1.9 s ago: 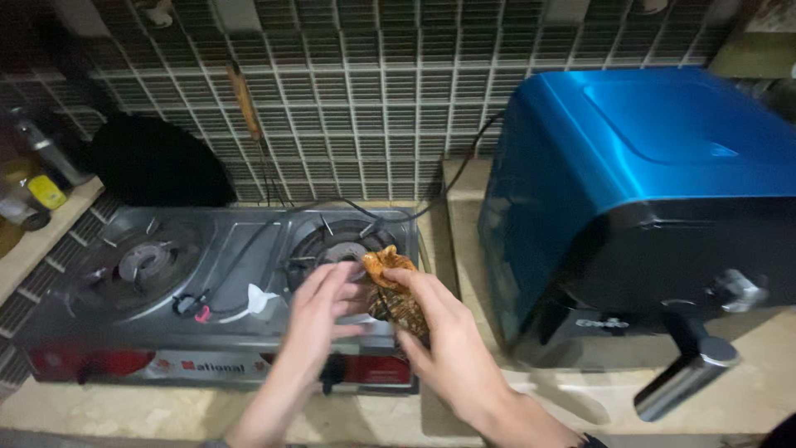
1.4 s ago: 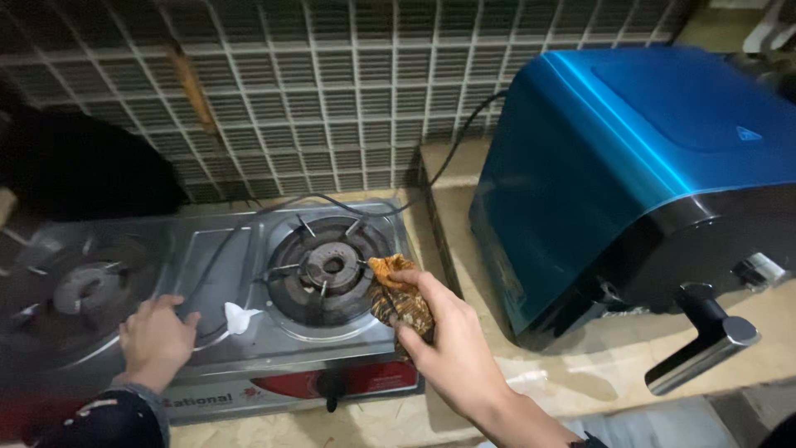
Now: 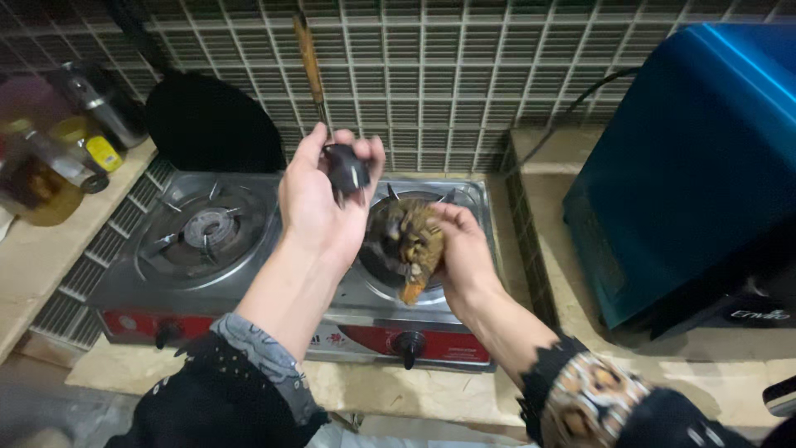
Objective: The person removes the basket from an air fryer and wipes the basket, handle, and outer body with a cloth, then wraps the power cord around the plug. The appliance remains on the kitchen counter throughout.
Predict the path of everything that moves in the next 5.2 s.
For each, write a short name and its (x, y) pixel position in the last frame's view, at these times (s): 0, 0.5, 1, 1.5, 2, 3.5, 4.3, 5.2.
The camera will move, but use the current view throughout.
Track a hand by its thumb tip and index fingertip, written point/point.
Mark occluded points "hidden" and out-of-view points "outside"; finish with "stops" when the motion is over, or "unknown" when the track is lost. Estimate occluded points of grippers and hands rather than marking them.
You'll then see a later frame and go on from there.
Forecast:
orange and brown patterned cloth: (412, 243) (470, 192) (526, 256) (573, 197) (599, 221) (703, 172) (708, 155) (681, 239)
black power cord with plug: (346, 169) (475, 139) (525, 148) (695, 145) outside outside outside outside
left hand: (316, 123)/(333, 132) (410, 98)/(459, 85) (444, 85)/(487, 85) (527, 111)/(576, 113) (557, 122)/(610, 118) (595, 109)/(643, 90) (586, 83)/(649, 66) (619, 95)/(675, 116)
right hand: (436, 218)/(431, 208) (443, 187)/(468, 127) (508, 239)/(545, 207) (557, 167)/(569, 148) (590, 174)/(583, 163) (650, 177)/(684, 150) (655, 179)/(696, 152) (667, 151)/(625, 166)

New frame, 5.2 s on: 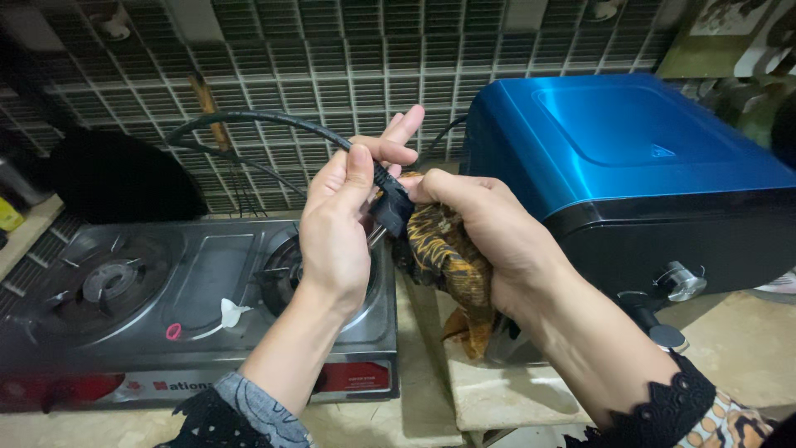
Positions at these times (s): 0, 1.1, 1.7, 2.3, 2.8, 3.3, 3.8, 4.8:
orange and brown patterned cloth: (445, 251) (436, 261) (434, 266) (439, 229) (393, 260) (395, 220) (419, 204) (389, 311)
black power cord with plug: (391, 209) (388, 218) (390, 217) (380, 218) (343, 202) (370, 200) (351, 309) outside
left hand: (355, 141)/(410, 155) (357, 153)/(412, 160) (367, 160)/(419, 155) (327, 179)/(371, 169) (294, 156)/(345, 152) (384, 275)/(374, 275) (334, 346)/(306, 360) outside
right hand: (419, 181)/(399, 195) (409, 193)/(399, 206) (405, 194)/(404, 208) (455, 159)/(447, 146) (386, 252)/(398, 226) (377, 213)/(396, 183) (428, 154)/(417, 159) (407, 276)/(399, 273)

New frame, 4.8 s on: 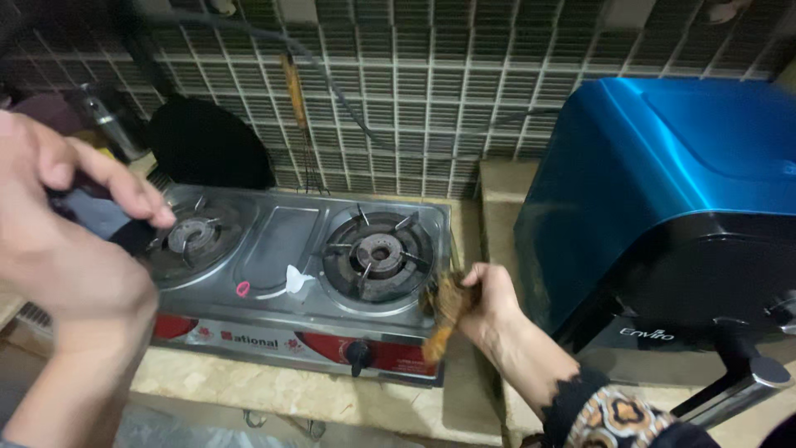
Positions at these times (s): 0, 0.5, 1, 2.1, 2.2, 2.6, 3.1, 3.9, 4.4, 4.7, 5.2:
orange and brown patterned cloth: (445, 309) (393, 271) (417, 289) stops
black power cord with plug: (102, 221) (226, 209) (400, 211) (427, 200) (422, 181) (403, 198) (413, 194) (434, 222) (392, 195) (377, 176) (400, 193)
left hand: (9, 157)/(77, 198) (134, 124)/(191, 166) (346, 164)/(376, 163) (330, 125)/(397, 93) (305, 117)/(383, 90) (306, 114)/(378, 102) (352, 120)/(403, 113) (444, 245)/(428, 208) (422, 210)/(388, 195) (415, 196)/(399, 180) (416, 212)/(404, 192)
right hand: (465, 277)/(457, 273) (406, 254)/(406, 233) (381, 218)/(365, 202) (419, 153)/(419, 169) (400, 173)/(410, 167) (373, 271)/(397, 168) (414, 208)/(412, 155) (462, 147)/(447, 135) (453, 180)/(433, 158) (453, 196)/(432, 172) (461, 189)/(437, 170)

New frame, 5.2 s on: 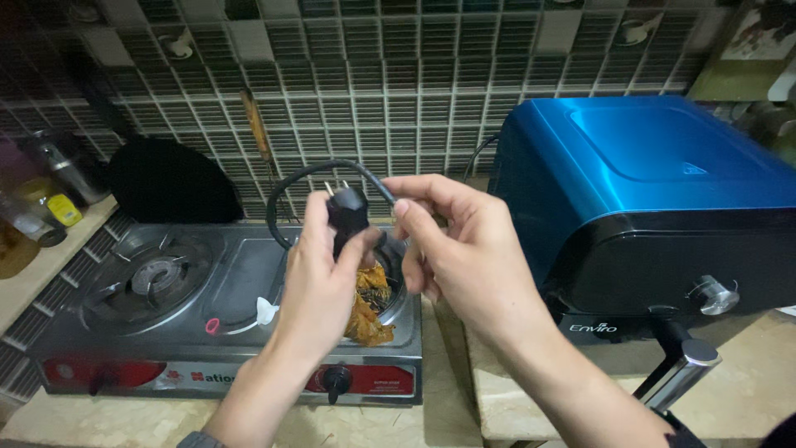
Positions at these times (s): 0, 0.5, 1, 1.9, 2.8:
black power cord with plug: (347, 212) (333, 201) (325, 187) (311, 185) (345, 169)
left hand: (367, 229)/(353, 211) (364, 217)/(352, 205) (300, 159)/(349, 161) (289, 192)/(317, 208) (312, 192)/(339, 226)
right hand: (397, 204)/(377, 188) (393, 221)/(378, 211) (369, 244)/(373, 245) (379, 282)/(369, 226) (400, 231)/(382, 245)

